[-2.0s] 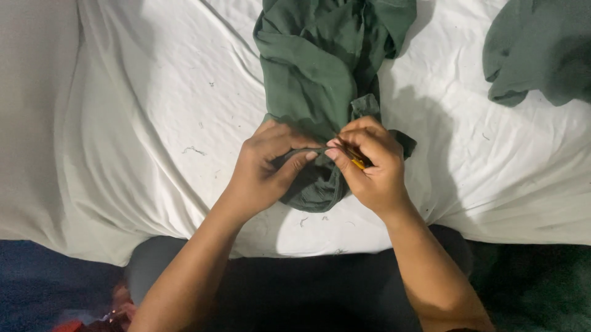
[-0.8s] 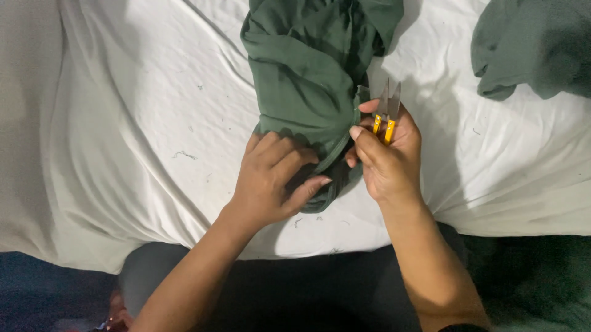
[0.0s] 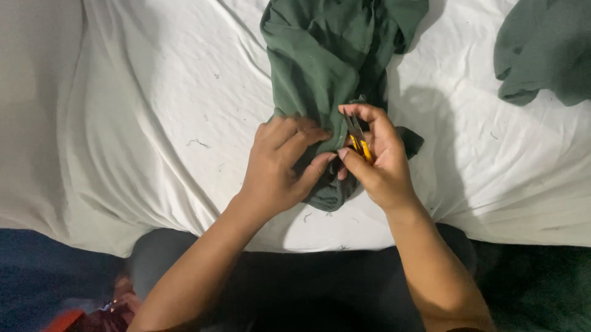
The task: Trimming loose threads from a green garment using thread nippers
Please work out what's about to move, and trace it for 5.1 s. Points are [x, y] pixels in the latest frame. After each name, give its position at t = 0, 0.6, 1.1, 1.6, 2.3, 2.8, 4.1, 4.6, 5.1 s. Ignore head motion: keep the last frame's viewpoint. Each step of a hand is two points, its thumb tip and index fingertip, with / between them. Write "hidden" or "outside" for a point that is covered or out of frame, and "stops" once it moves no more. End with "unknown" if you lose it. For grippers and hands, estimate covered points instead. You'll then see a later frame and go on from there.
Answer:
green collared shirt: [331, 83] [331, 86] [332, 85] [332, 65] [329, 88] [327, 93] [335, 102] [329, 100] [319, 92]
yellow thread nippers: [357, 141] [354, 152] [479, 111] [329, 106] [316, 167] [395, 110] [403, 126] [387, 125] [355, 168]
left hand: [334, 154]/[328, 136] [329, 149]/[325, 141] [327, 149]/[327, 141] [343, 162]/[339, 155] [274, 105]/[271, 100] [319, 166]/[307, 139] [268, 111]/[276, 126] [310, 154]/[303, 120] [239, 109]/[241, 93]
right hand: [341, 149]/[350, 109] [335, 137]/[337, 133] [446, 97]/[466, 95] [318, 110]/[331, 92] [294, 176]/[305, 140] [368, 114]/[373, 106] [368, 121]/[378, 142] [374, 133]/[359, 132] [324, 179]/[329, 170]

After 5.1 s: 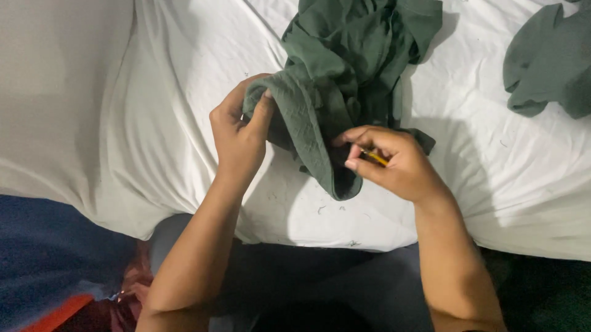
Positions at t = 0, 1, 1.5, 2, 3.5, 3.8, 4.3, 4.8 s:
green collared shirt: [344, 83] [353, 88] [354, 83] [358, 80] [359, 81] [358, 82] [354, 86] [351, 81]
yellow thread nippers: [371, 156] [454, 98] [444, 103] [463, 107] [341, 176] [334, 168] [422, 131] [432, 105]
left hand: [272, 93]/[275, 80] [247, 75]/[259, 96] [252, 94]/[264, 102] [270, 104]/[293, 81] [314, 113]/[327, 107] [319, 120]/[329, 111] [265, 87]/[266, 70] [250, 82]/[246, 68]
right hand: [342, 165]/[347, 157] [448, 95]/[436, 116] [430, 92]/[432, 111] [436, 98]/[442, 97] [329, 155]/[330, 152] [338, 147]/[327, 150] [401, 111]/[406, 119] [410, 110]/[416, 100]

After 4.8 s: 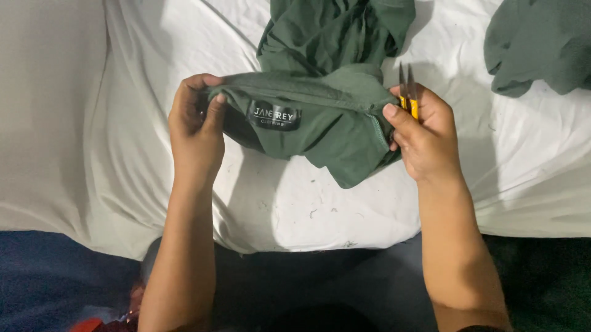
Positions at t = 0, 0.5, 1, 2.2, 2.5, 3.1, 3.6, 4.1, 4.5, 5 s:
green collared shirt: [323, 83] [319, 86] [320, 84] [320, 87] [320, 89] [312, 105] [318, 99] [310, 111] [325, 95] [325, 89]
yellow thread nippers: [408, 99] [390, 109] [371, 127] [386, 136] [349, 140] [367, 128] [353, 156] [376, 129] [451, 83] [330, 144]
left hand: [222, 95]/[216, 82] [214, 99]/[209, 84] [317, 142]/[305, 97] [273, 152]/[273, 138] [283, 168]/[280, 145] [280, 160]/[278, 137] [287, 169]/[283, 149] [225, 150]/[217, 128] [227, 148]/[224, 136] [252, 130]/[215, 90]
right hand: [386, 106]/[393, 94] [370, 115]/[370, 104] [347, 137]/[345, 118] [352, 140]/[357, 137] [338, 145]/[332, 131] [355, 126]/[350, 124] [327, 148]/[343, 130] [354, 148]/[366, 119] [413, 90]/[432, 73] [316, 151]/[332, 130]

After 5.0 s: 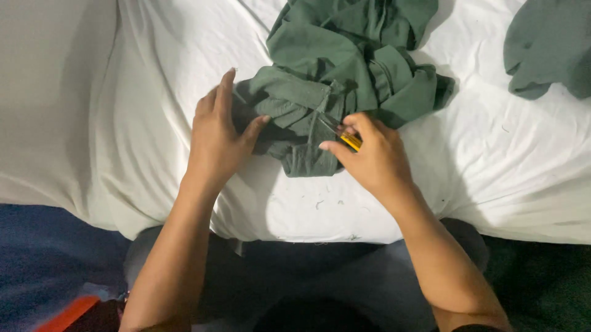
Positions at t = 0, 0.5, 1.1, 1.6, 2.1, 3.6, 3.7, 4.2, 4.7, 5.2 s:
green collared shirt: [344, 78] [336, 83] [346, 108] [344, 114] [327, 81] [330, 56] [331, 53] [325, 66] [321, 49] [314, 64]
yellow thread nippers: [344, 136] [353, 145] [448, 155] [426, 115] [463, 69] [458, 100] [462, 95] [393, 118] [455, 109] [428, 113]
left hand: [265, 116]/[231, 72] [239, 125]/[237, 115] [255, 177]/[248, 164] [310, 118]/[288, 98] [208, 61]/[209, 57] [272, 120]/[280, 108] [227, 95]/[232, 86] [270, 111]/[262, 131] [212, 68]/[217, 64] [224, 92]/[222, 66]
right hand: [328, 142]/[346, 122] [323, 152]/[338, 131] [426, 149]/[428, 142] [404, 115]/[423, 96] [443, 70]/[462, 50] [442, 101]/[442, 87] [437, 96]/[442, 89] [380, 129]/[382, 124] [441, 116]/[439, 113] [417, 120]/[422, 108]

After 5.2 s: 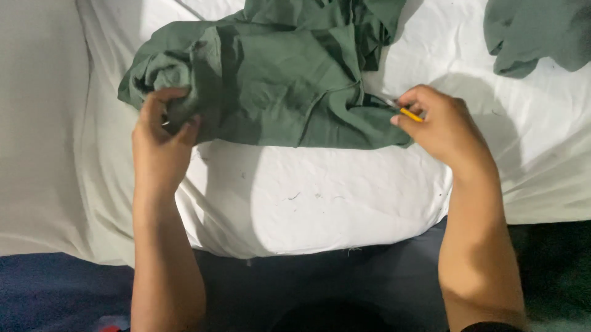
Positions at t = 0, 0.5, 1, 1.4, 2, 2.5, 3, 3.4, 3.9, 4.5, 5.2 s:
green collared shirt: [282, 78] [279, 87] [275, 91] [271, 97] [264, 90] [270, 89] [272, 88] [296, 99] [291, 93] [281, 91] [286, 106]
yellow thread nippers: [405, 112] [434, 102] [343, 146] [366, 129] [374, 151] [402, 109] [383, 121] [478, 87] [316, 168] [342, 156] [325, 159]
left hand: [193, 122]/[185, 97] [178, 127]/[173, 104] [203, 144]/[206, 133] [234, 165]/[234, 140] [232, 164]/[234, 152] [205, 150]/[197, 130] [220, 141]/[190, 102] [255, 155]/[230, 127] [287, 168]/[274, 141] [180, 149]/[176, 132] [213, 179]/[213, 152]
right hand: [395, 120]/[399, 107] [420, 102]/[428, 102] [338, 153]/[338, 137] [348, 140]/[346, 135] [345, 161]/[352, 176] [395, 117]/[393, 109] [373, 133]/[380, 112] [468, 98]/[471, 93] [302, 187]/[302, 149] [327, 161]/[326, 146] [312, 152]/[310, 152]

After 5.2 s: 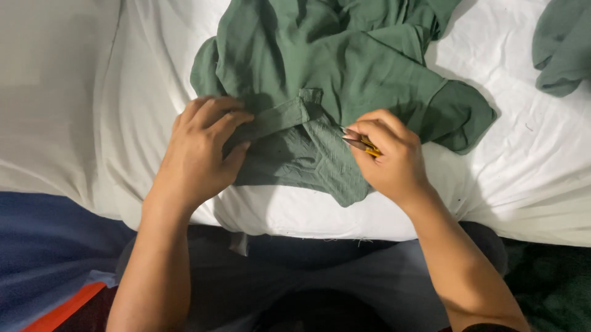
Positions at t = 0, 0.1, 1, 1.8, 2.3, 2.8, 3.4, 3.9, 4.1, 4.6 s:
green collared shirt: [332, 83] [329, 85] [326, 85] [327, 76] [322, 77] [320, 71] [318, 70] [317, 74] stops
yellow thread nippers: [364, 145] [354, 147] [350, 123] [318, 107] [349, 183] [323, 102] [331, 92] [325, 104] [344, 94] [335, 103]
left hand: [244, 147]/[250, 118] [266, 146]/[274, 120] [292, 166]/[298, 127] [290, 119]/[291, 92] [264, 104]/[269, 88] [269, 122]/[270, 105] [267, 123]/[273, 109] [254, 127]/[265, 113] stops
right hand: [351, 135]/[349, 135] [338, 138]/[338, 134] [341, 114]/[342, 112] [320, 108]/[324, 101] [314, 188]/[329, 200] [314, 98]/[321, 94] [313, 88]/[317, 87] [310, 100]/[318, 95] [328, 92]/[326, 93] [316, 90]/[319, 92]

